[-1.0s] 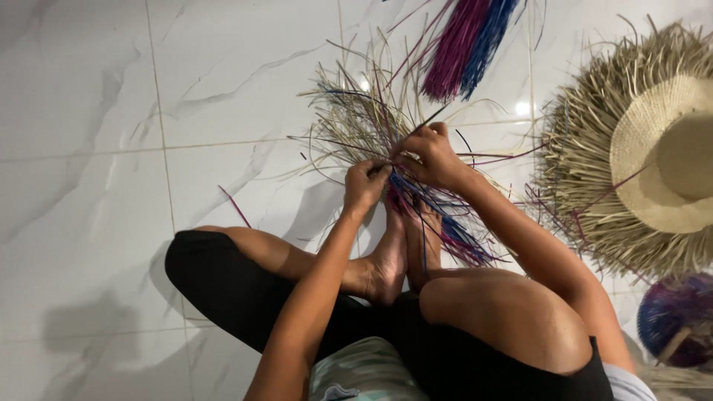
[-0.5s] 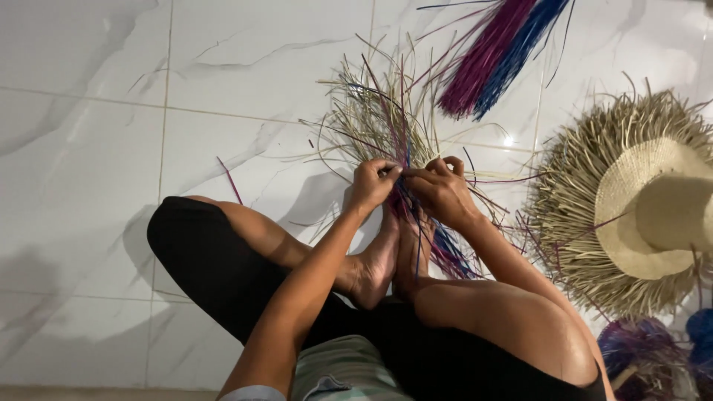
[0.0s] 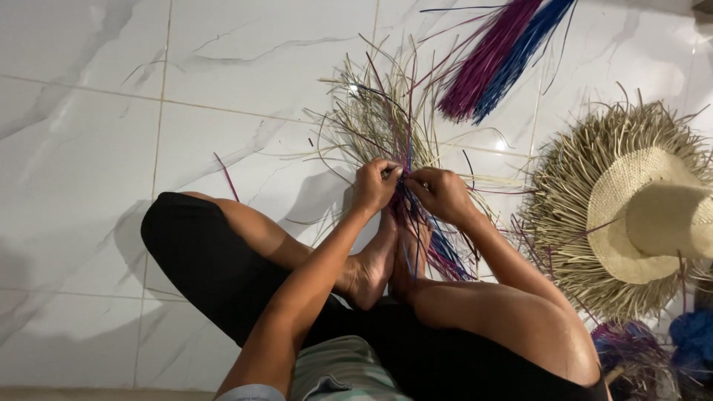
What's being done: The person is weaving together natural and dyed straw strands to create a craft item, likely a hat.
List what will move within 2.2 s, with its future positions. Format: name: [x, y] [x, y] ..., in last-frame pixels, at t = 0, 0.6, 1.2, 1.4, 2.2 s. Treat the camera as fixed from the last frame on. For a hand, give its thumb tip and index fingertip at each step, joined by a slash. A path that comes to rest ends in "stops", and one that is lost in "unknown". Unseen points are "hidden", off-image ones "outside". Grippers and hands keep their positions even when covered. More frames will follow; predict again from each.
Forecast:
right hand: [408, 183]/[409, 182] [400, 146]/[396, 151] [402, 173]/[404, 163] [401, 171]/[404, 160] [415, 164]/[421, 159]

